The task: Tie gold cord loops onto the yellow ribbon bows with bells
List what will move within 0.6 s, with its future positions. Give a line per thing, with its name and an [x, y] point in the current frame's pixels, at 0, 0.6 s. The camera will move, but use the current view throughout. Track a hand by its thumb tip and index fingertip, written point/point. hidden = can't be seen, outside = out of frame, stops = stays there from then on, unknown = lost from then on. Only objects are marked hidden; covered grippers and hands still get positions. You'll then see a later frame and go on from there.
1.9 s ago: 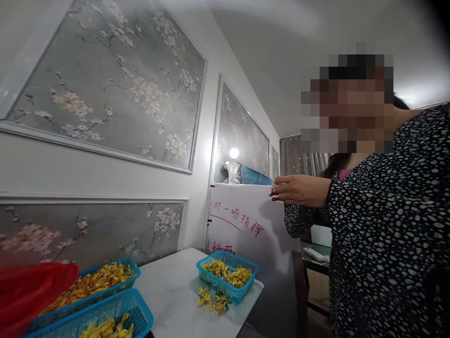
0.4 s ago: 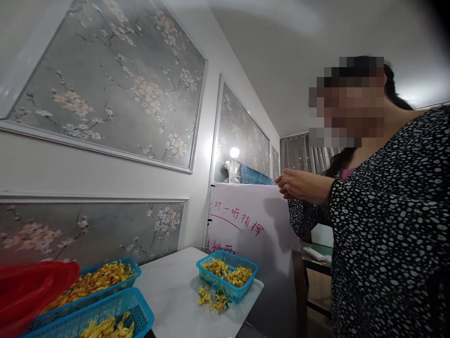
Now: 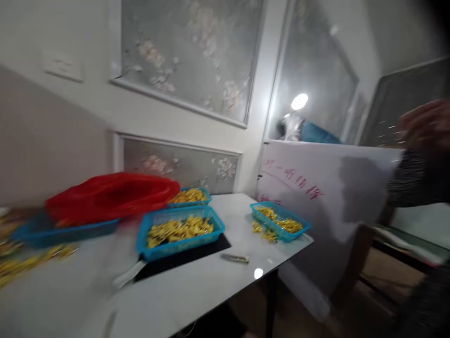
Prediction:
right hand: [248, 290]/[243, 285] [231, 291]/[225, 294]

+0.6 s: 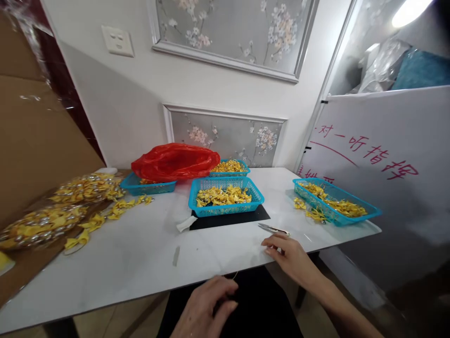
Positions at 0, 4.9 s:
right hand: [267, 248]/[260, 248] [308, 225]/[293, 238]

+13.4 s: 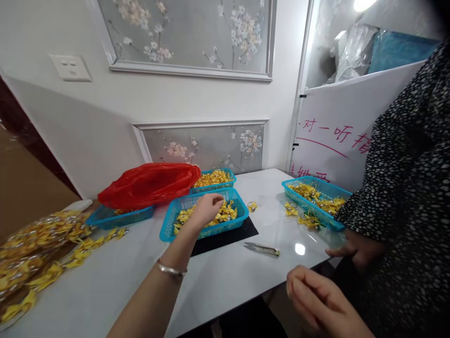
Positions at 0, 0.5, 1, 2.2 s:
yellow ribbon bow with bell: hidden hidden [225, 196] [231, 295]
left hand: [228, 200]/[226, 197] [235, 199]/[233, 195] [230, 195]/[232, 199] [226, 292]/[230, 291]

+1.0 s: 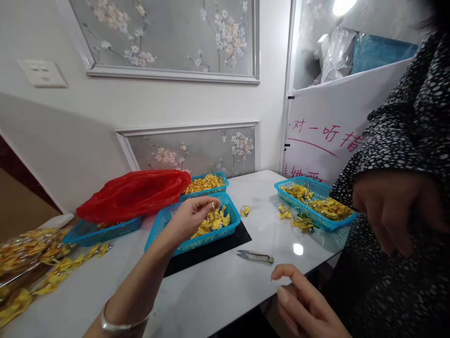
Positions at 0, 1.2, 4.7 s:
yellow ribbon bow with bell: [213, 206] [215, 324] outside
left hand: [218, 204]/[222, 208] [208, 324]/[215, 320] outside
right hand: [278, 283]/[268, 287] [224, 323]/outside outside

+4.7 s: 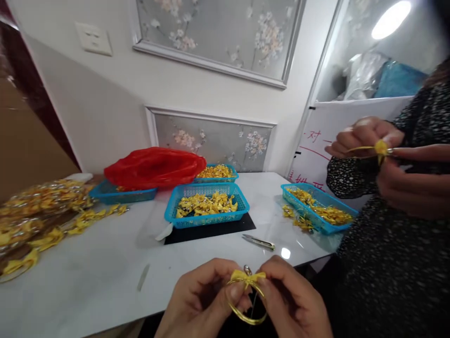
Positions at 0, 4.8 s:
gold cord piece: [254, 304] [240, 328]
yellow ribbon bow with bell: [247, 280] [239, 286]

